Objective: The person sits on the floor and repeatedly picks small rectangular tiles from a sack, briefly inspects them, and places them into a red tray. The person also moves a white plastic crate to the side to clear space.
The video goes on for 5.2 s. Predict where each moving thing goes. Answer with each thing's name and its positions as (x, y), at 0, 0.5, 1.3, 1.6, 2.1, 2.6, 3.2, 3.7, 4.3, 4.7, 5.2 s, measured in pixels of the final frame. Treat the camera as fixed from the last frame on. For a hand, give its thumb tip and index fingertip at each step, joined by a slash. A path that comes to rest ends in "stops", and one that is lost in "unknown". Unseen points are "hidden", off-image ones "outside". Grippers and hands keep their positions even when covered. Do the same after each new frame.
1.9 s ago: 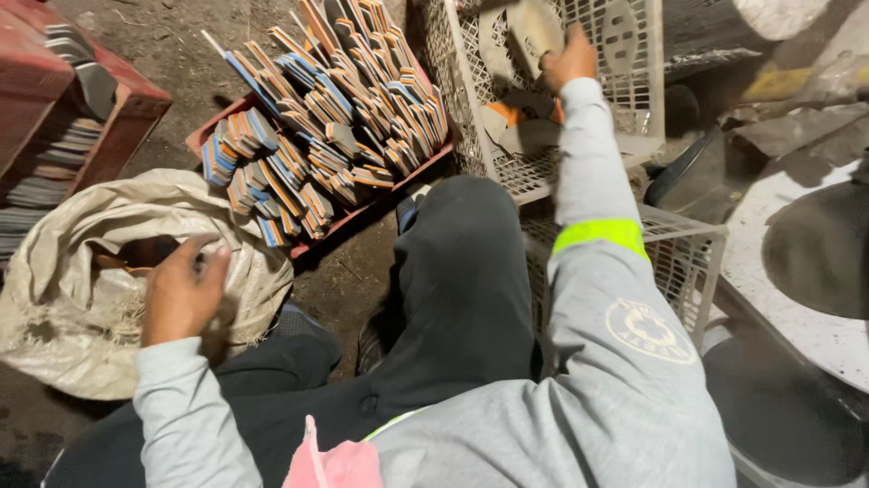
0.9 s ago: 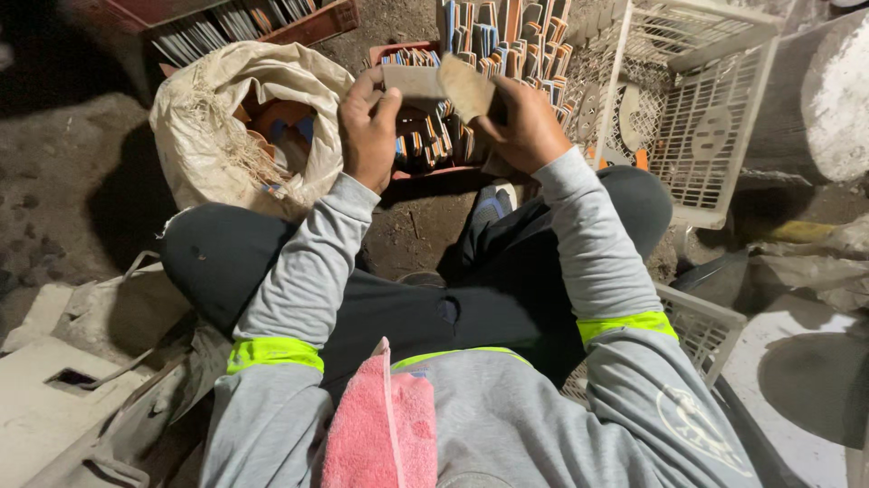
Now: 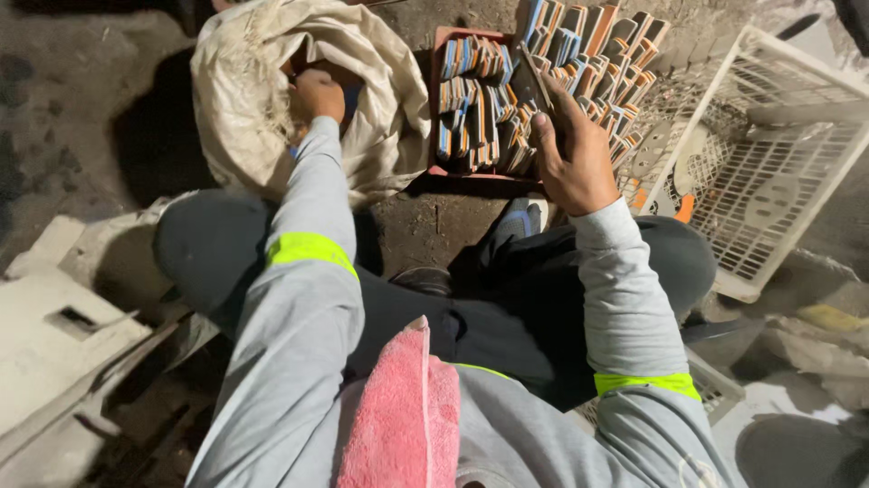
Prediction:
bunch of grey curved tiles: (532, 81) (596, 50) (484, 110) (491, 102) (478, 115) (461, 104) (481, 138) (521, 195) (505, 153) (500, 146) (497, 156)
orange curved tile: hidden hidden (443, 124) (474, 126) (469, 120) (458, 109) (478, 140) (518, 194) (504, 152) (499, 146) (495, 155)
left hand: (326, 71)/(324, 62) (344, 81)/(339, 85) (411, 42)/(431, 50) (434, 54)/(443, 59) (450, 70)/(451, 57) (434, 58)/(443, 34) (489, 126)/(503, 80) (506, 151)/(509, 104) (479, 175)/(496, 148) (479, 169)/(491, 149) (481, 178)/(506, 127)
right hand: (537, 111)/(543, 74) (607, 86)/(607, 65) (515, 137)/(504, 118) (523, 128)/(516, 118) (485, 138)/(482, 91) (476, 158)/(476, 103) (501, 163)/(539, 87) (532, 223)/(545, 222) (502, 182)/(513, 181) (489, 174)/(502, 167) (485, 187)/(497, 176)

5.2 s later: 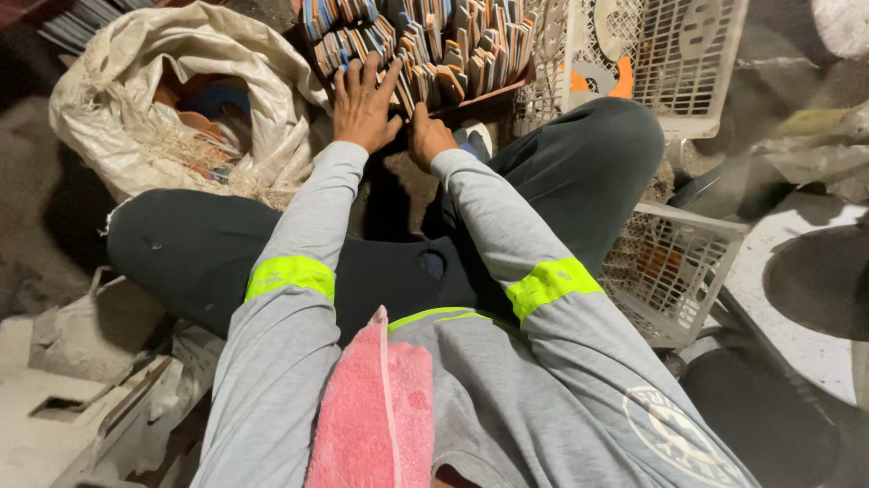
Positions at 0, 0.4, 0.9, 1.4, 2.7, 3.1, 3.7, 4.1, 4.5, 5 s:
bunch of grey curved tiles: (406, 92) (404, 95) (396, 88) (394, 75) hidden hidden hidden hidden hidden hidden
bunch of grey curved tiles: hidden hidden hidden hidden (600, 29) (600, 29) (605, 7) outside (604, 8) (638, 35)
left hand: (400, 121)/(397, 56) (399, 118)/(396, 65) (390, 119)/(389, 73) (378, 111)/(388, 72) (338, 66)/(311, 16) (213, 90)/(196, 63) (265, 109)/(251, 88) (261, 116)/(245, 96) (164, 88)/(148, 85) (215, 104)/(208, 94)
right hand: (409, 128)/(416, 113) (402, 132)/(408, 102) (401, 109)/(406, 81) (397, 96)/(393, 48) unknown

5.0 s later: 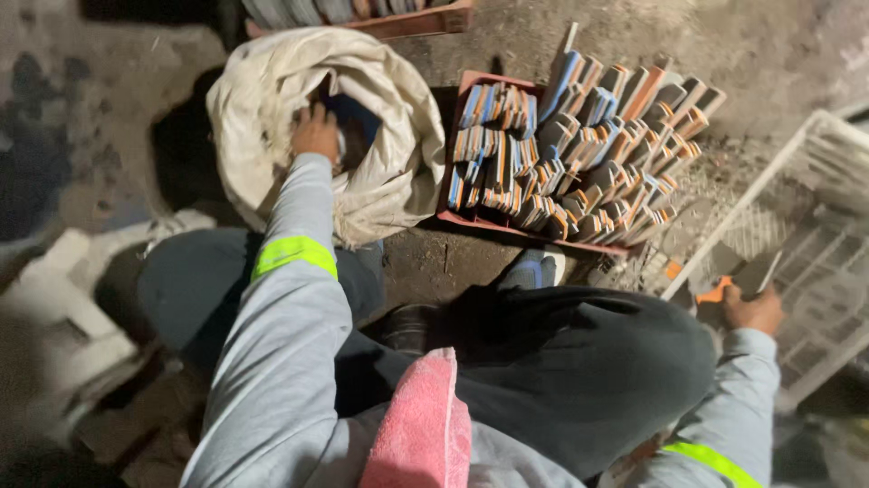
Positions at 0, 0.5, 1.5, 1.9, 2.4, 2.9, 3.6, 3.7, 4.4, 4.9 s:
bunch of grey curved tiles: (755, 277) outside (740, 256) (731, 265) (540, 259) (495, 273) (517, 237) (519, 238) (502, 230) (506, 206)
blue curved tile: (353, 119) (353, 119) (363, 124) (359, 144) (429, 282) (449, 276) (475, 268) (480, 278) (436, 238) (476, 246)
left hand: (335, 117)/(334, 104) (336, 118)/(332, 100) (351, 105)/(347, 111) (371, 133)/(371, 101) (444, 235)/(465, 232) (455, 308)/(464, 276) (444, 211)/(458, 188) (453, 220)/(465, 201) (455, 206)/(455, 193) (467, 210)/(457, 184)
right hand: (730, 278)/(748, 271) (843, 343)/(853, 324) (735, 302)/(731, 279) (727, 312)/(734, 287) (548, 299)/(557, 252) (494, 299)/(513, 232) (611, 238)/(619, 190) (557, 236)/(567, 195) (499, 257)/(535, 208) (520, 239)/(540, 195)

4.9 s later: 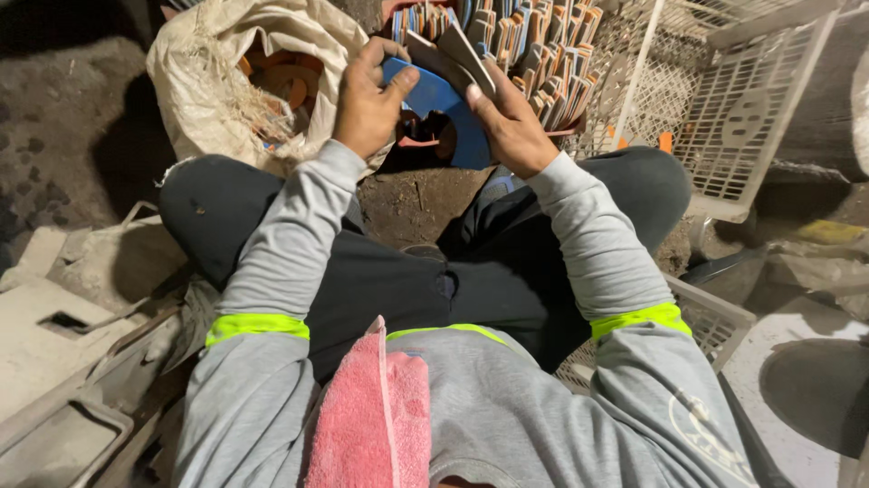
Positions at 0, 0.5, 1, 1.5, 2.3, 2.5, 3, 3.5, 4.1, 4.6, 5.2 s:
bunch of grey curved tiles: (455, 65) (469, 64) (419, 83) (404, 67) (414, 48) (425, 45) (444, 145) (445, 129) (430, 137) stops
blue curved tile: (440, 103) (429, 90) (416, 81) (408, 75) hidden hidden hidden (445, 128) (430, 137) stops
left hand: (422, 74)/(407, 55) (404, 52)/(403, 48) (424, 68)/(386, 44) (377, 34)/(386, 7) (391, 46)/(401, 14) (416, 58)/(422, 65) (434, 144)/(438, 131) (407, 102)/(405, 78) (418, 100)/(419, 62) (424, 103)/(428, 84) (429, 123)/(431, 100)
right hand: (475, 92)/(481, 60) (514, 54)/(513, 53) (430, 127)/(436, 67) (425, 118)/(418, 60) (426, 132)/(425, 76) (420, 119)/(445, 45) (449, 162)/(459, 146) (454, 157)/(465, 140) (428, 150)/(435, 140) (422, 168)/(436, 148) (413, 160)/(433, 143)

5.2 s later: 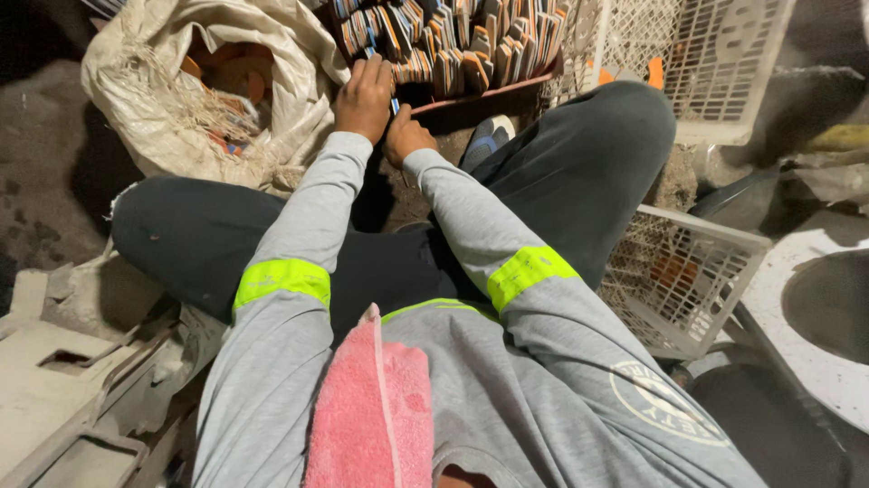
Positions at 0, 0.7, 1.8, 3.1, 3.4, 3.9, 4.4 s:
white plastic crate: (687, 57) (687, 57) hidden outside stops
bunch of grey curved tiles: hidden hidden (613, 106) (613, 106) (604, 62) (661, 19) (659, 63)
left hand: (394, 90)/(391, 65) (393, 110)/(391, 77) (252, 87)/(253, 80) (249, 114)/(249, 105) (261, 110)/(256, 102) (247, 91)/(238, 99) (232, 75)/(229, 70)

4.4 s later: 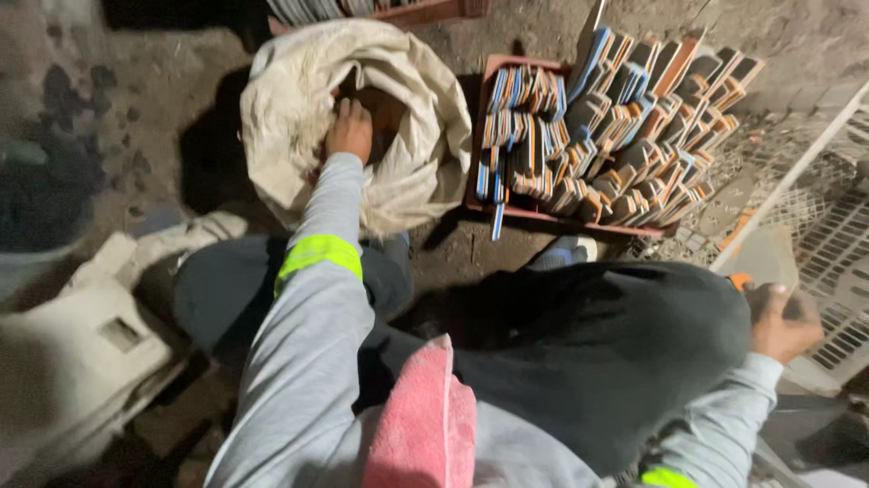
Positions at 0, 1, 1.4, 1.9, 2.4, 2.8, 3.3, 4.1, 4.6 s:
bunch of grey curved tiles: (769, 264) (835, 210) (615, 137) (539, 152) (496, 151) (503, 150) (501, 175) (491, 222) (498, 218)
orange curved tile: (373, 115) (459, 81) (579, 132) (486, 182) (492, 170) (501, 169) (496, 204) (483, 245) (490, 236)
left hand: (363, 114)/(363, 107) (435, 128)/(450, 129) (494, 232)/(510, 213) (463, 137)/(470, 121) (478, 138)/(495, 121) (480, 138)/(499, 109) (475, 161)/(499, 133) (499, 263)/(507, 236) (466, 179)/(460, 170)
right hand: (780, 289)/(779, 283) (823, 261)/(844, 218) (611, 197)/(628, 165) (540, 218)/(549, 203) (522, 218)/(517, 213) (515, 220)/(501, 209) (493, 241)/(506, 243) (518, 281)/(546, 244) (493, 264)/(506, 267)

